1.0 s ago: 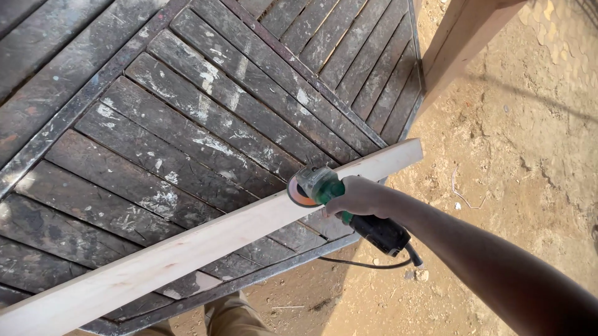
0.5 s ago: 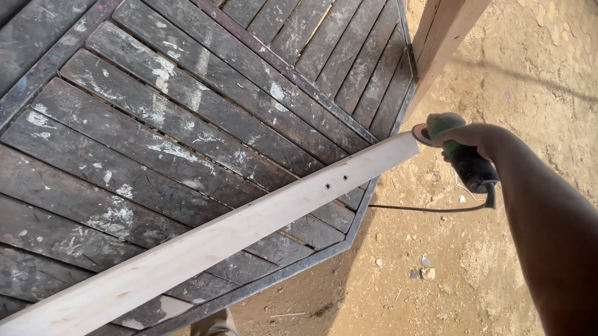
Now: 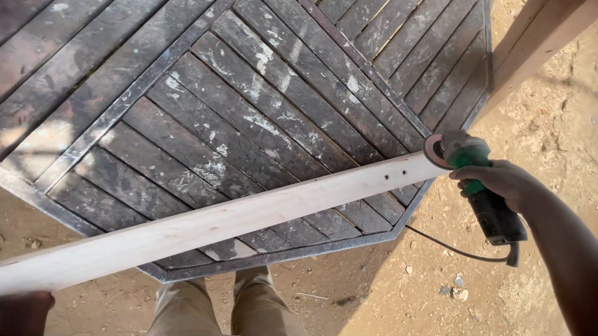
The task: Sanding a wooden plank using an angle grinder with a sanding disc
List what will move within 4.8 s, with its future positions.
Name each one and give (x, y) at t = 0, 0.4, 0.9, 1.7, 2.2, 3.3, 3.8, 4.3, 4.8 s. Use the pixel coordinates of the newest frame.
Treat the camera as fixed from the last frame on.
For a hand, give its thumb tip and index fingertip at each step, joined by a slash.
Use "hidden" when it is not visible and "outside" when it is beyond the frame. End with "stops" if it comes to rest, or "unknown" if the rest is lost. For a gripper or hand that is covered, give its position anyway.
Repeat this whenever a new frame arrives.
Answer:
green and black angle grinder: (478, 187) (384, 198) (216, 238) (36, 278) outside outside outside outside outside
long pale wooden plank: hidden (161, 242) (32, 279) outside outside outside outside outside outside
right hand: (452, 180)/(458, 181) (359, 198)/(368, 195) (188, 244)/(207, 237) outside/(28, 275) outside outside outside/(2, 285) outside outside

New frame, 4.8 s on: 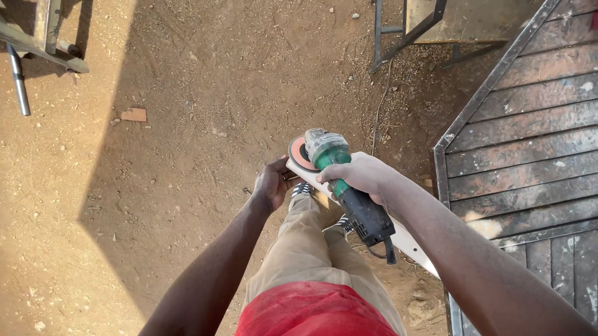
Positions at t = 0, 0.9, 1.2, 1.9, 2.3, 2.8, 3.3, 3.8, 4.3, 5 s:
green and black angle grinder: (343, 185) outside outside outside outside outside outside outside outside outside
long pale wooden plank: (397, 233) (494, 300) (522, 326) (491, 302) (506, 306) outside outside outside outside outside
left hand: (288, 156)/(296, 158) (277, 155)/(288, 154) (402, 237)/(385, 193) (454, 306)/(494, 289) (424, 288)/(460, 256) (493, 333)/(517, 290) (488, 322)/(504, 279) outside/(536, 302) outside outside
right hand: (321, 183)/(330, 180) outside outside outside outside/(535, 335) outside outside outside outside outside

